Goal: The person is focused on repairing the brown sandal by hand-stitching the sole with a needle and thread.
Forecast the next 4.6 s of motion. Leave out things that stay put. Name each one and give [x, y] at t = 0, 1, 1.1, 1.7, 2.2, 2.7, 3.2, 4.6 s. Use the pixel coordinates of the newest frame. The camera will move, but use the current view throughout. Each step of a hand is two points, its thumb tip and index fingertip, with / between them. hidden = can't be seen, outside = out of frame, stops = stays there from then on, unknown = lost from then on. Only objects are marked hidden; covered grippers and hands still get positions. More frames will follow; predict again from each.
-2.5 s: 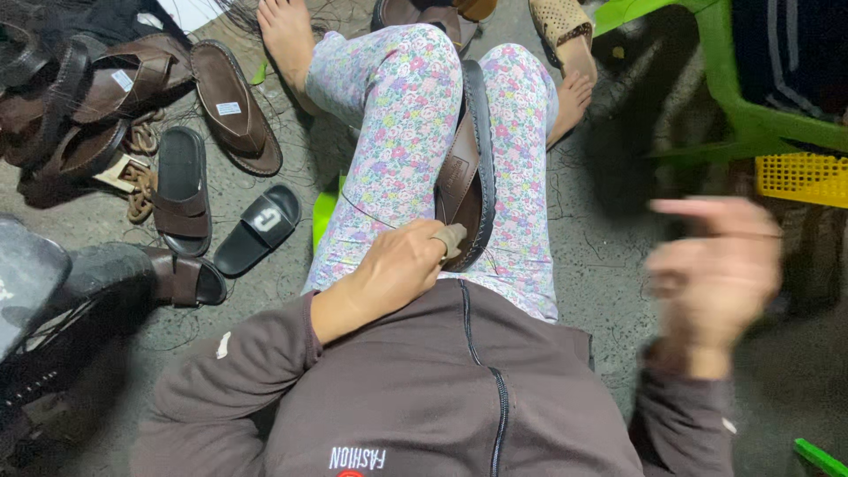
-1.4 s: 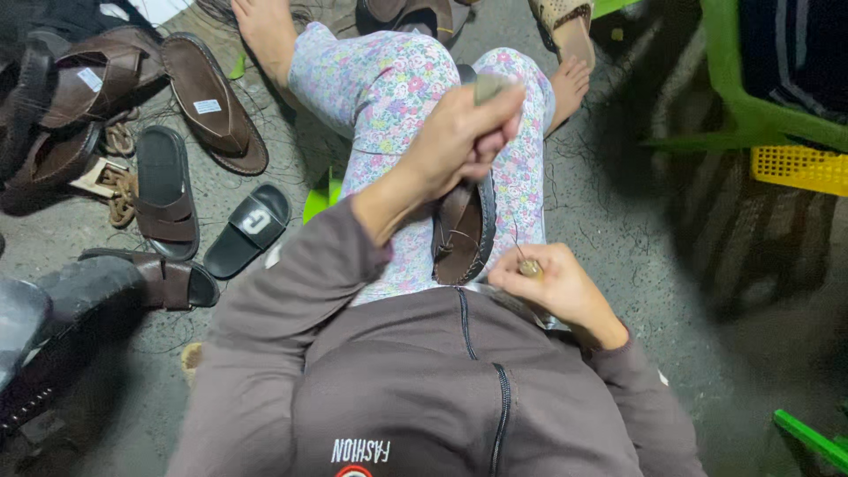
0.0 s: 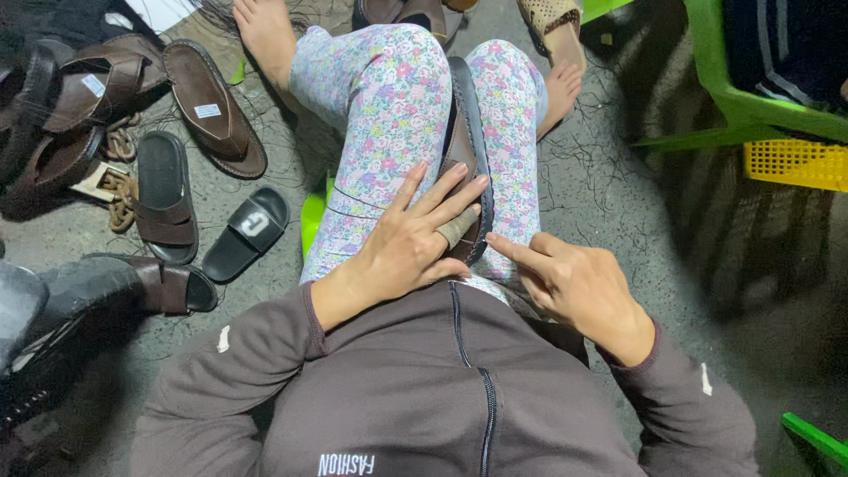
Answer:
brown thong sandal with black sole: [468, 156] [466, 168] [464, 171] [463, 167] [463, 160] [459, 168] [460, 175] [457, 165]
wooden-handled stitching awl: [498, 246] [489, 251] [486, 252] [487, 251] [536, 266] [557, 288] [512, 308] [518, 247]
black stitching thread: [358, 207] [360, 215] [363, 227] [364, 223] [380, 212] [380, 217] [374, 227] [342, 221]
left hand: [476, 282]/[481, 213] [444, 274]/[435, 274] [458, 288]/[451, 287] [461, 257]/[449, 261] [470, 249]/[475, 221] [438, 278]/[435, 279] [488, 276]/[462, 279] [452, 248]/[454, 251]
right hand: [526, 271]/[493, 248] [509, 274]/[490, 261] [509, 277]/[489, 264] [507, 270]/[487, 259] [567, 296]/[531, 265] [534, 309]/[526, 270] [486, 313]/[479, 311] [493, 254]/[491, 248]

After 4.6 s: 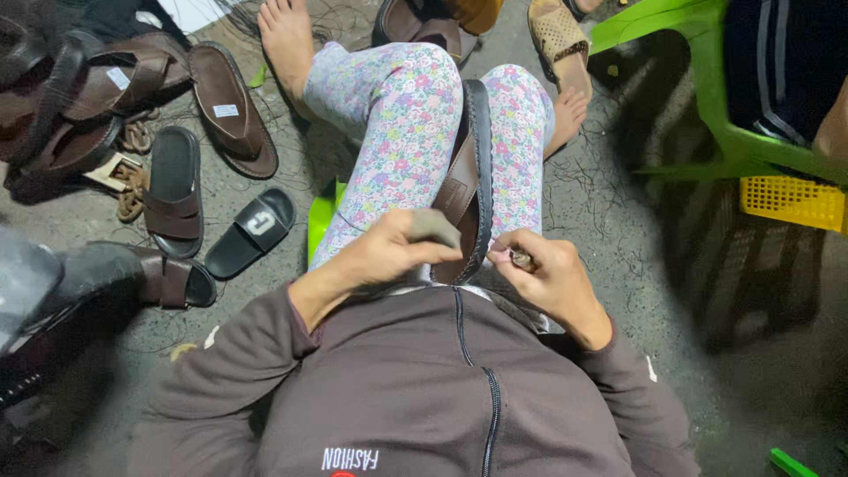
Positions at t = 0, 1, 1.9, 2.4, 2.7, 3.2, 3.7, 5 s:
brown thong sandal with black sole: [465, 180] [465, 180] [482, 170] [478, 160] [481, 173] [479, 190] stops
wooden-handled stitching awl: [521, 260] [569, 260] [504, 261] [497, 253] [496, 258] [494, 270] [492, 267] [517, 313]
black stitching thread: [352, 223] [522, 271] [372, 203] [372, 203] [372, 203] [373, 230] stops
left hand: [459, 255]/[461, 258] [491, 267]/[499, 267] [482, 290]/[492, 225] [488, 279]/[497, 221] [477, 280]/[481, 241] [472, 283]/[479, 285] [472, 282]/[459, 274] [476, 288]/[462, 283]
right hand: [496, 265]/[495, 258] [546, 270]/[545, 259] [530, 286]/[498, 260] [515, 279]/[495, 261] [511, 282]/[495, 271] [509, 289]/[493, 281] [510, 290]/[493, 276] [510, 326]/[500, 309]

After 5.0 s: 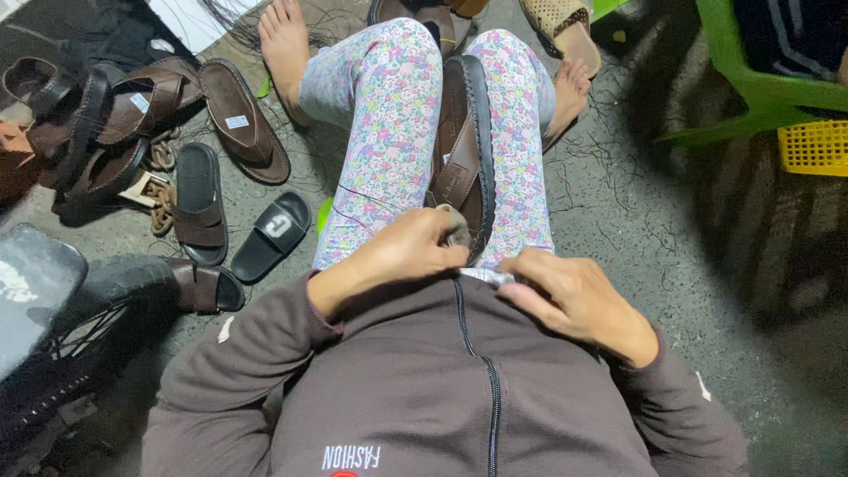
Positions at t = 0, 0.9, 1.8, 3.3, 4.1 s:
wooden-handled stitching awl: [514, 278] hidden [534, 231] [505, 233] [503, 233]
black stitching thread: [371, 207] [517, 234] [441, 206] [451, 226] [354, 203]
left hand: [474, 259]/[461, 257] [440, 254]/[457, 245] [429, 166]/[432, 155] [391, 187]/[415, 173] [491, 205]/[480, 193]
right hand: [507, 291]/[498, 277] [621, 251]/[615, 234] [496, 249]/[498, 241] [529, 261]/[502, 233] [527, 258]/[503, 242]

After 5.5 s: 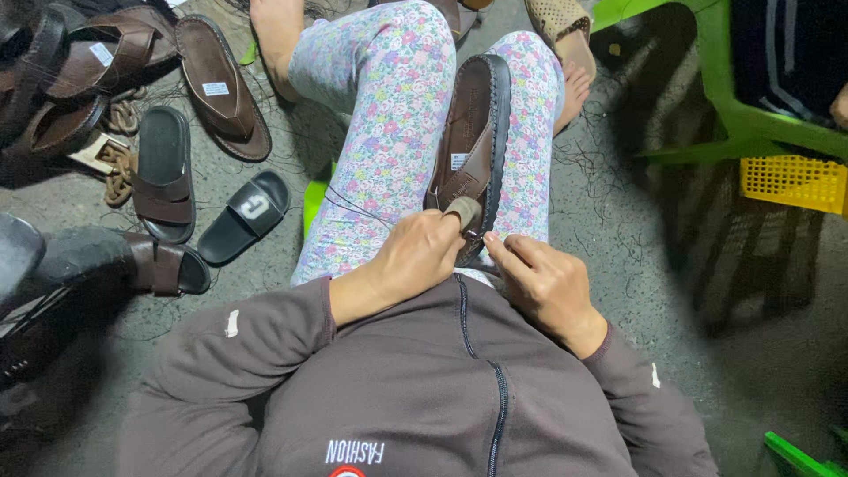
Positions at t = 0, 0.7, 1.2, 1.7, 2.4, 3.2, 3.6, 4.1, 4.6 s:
wooden-handled stitching awl: [490, 242] [573, 280] [519, 282] [503, 270] [526, 242] [528, 227] [598, 241] [505, 236] [506, 233]
black stitching thread: [360, 209] [365, 209] [371, 207] [370, 209] [353, 214] [480, 222] [444, 234] [433, 217] [367, 189]
left hand: [458, 244]/[447, 249] [474, 241]/[478, 238] [491, 259]/[466, 262] [465, 247]/[453, 253] [463, 259]/[439, 255] [518, 35]/[516, 88] [453, 190]/[457, 208] [377, 145]/[376, 80] [490, 264]/[500, 204]
right hand: [506, 260]/[490, 253] [552, 298]/[542, 267] [487, 290]/[487, 283] [520, 274]/[507, 266] [505, 254]/[509, 233] [494, 247]/[497, 240] [593, 251]/[573, 224] [527, 264]/[506, 235] [534, 261]/[506, 237]

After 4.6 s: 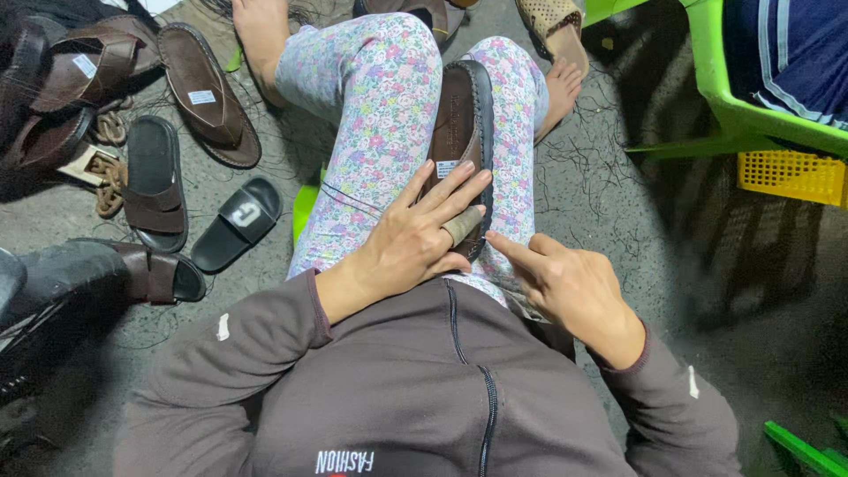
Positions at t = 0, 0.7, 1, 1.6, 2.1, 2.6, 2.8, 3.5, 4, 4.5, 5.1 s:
brown thong sandal with black sole: [462, 162] [462, 156] [463, 168] [463, 162] [460, 164] [457, 165] [460, 167] [459, 166] [458, 163] [446, 174] [446, 174]
wooden-handled stitching awl: [493, 241] [481, 240] [477, 246] [477, 245] [512, 253] [550, 270] [538, 281] [542, 267] [545, 258] [528, 243] [520, 228]
black stitching thread: [352, 201] [352, 201] [351, 209] [351, 217] [354, 221] [365, 219] [360, 222] [352, 225] [342, 225] [462, 228] [478, 194]
left hand: [477, 274]/[485, 213] [468, 266]/[471, 220] [441, 281]/[444, 273] [447, 246]/[434, 257] [471, 249]/[458, 241] [446, 271]/[435, 278] [487, 264]/[465, 267] [458, 257]/[455, 260] [439, 264]/[426, 268] [446, 118]/[473, 156] [543, 13]/[537, 58]
right hand: [522, 269]/[493, 245] [496, 262]/[481, 255] [496, 267]/[477, 263] [495, 263]/[475, 257] [548, 288]/[514, 256] [514, 277]/[516, 264] [494, 288]/[498, 281] [651, 270]/[633, 269] [518, 262]/[527, 231] [492, 258]/[494, 251] [484, 246]/[493, 253]

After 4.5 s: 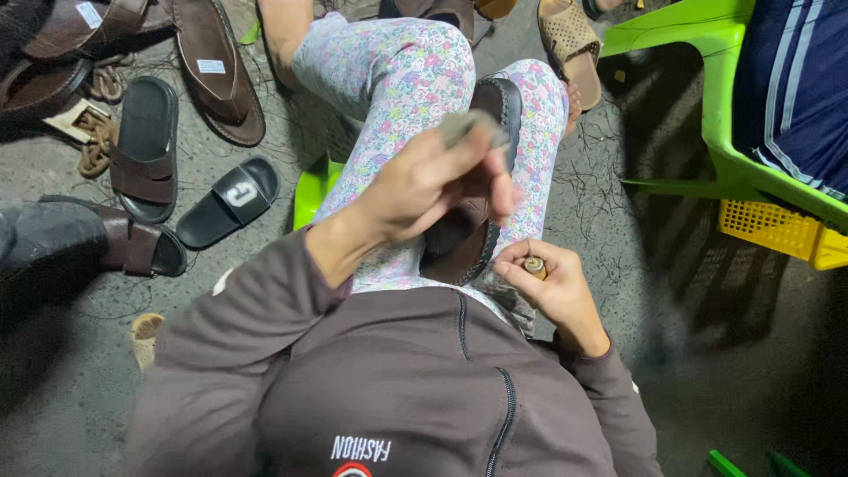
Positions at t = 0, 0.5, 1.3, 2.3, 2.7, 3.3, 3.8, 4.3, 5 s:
brown thong sandal with black sole: [470, 199] [470, 199] [470, 199] [484, 170] [486, 167] [483, 189] [482, 179] stops
wooden-handled stitching awl: [534, 266] [528, 251] [532, 274] [504, 254] [496, 248] [490, 261] [491, 254] [548, 283] [526, 301]
black stitching thread: [474, 245] [492, 213] [432, 230] [369, 199] [369, 199] [369, 224] [370, 216] [383, 213] [381, 221]
left hand: [493, 145]/[509, 184] [591, 55]/[575, 95] [202, 97]/[153, 79] [486, 283]/[490, 228] [484, 281]/[490, 223] [468, 315]/[474, 304] [457, 264]/[449, 275] [466, 249]/[509, 221] [488, 283]/[468, 281]
right hand: [497, 277]/[500, 270] [491, 264]/[499, 271] [540, 296]/[525, 263] [531, 285]/[503, 259] [509, 272]/[492, 259] [506, 279]/[490, 273] [505, 274]/[488, 263] [573, 324]/[546, 282] [492, 299]/[495, 294]

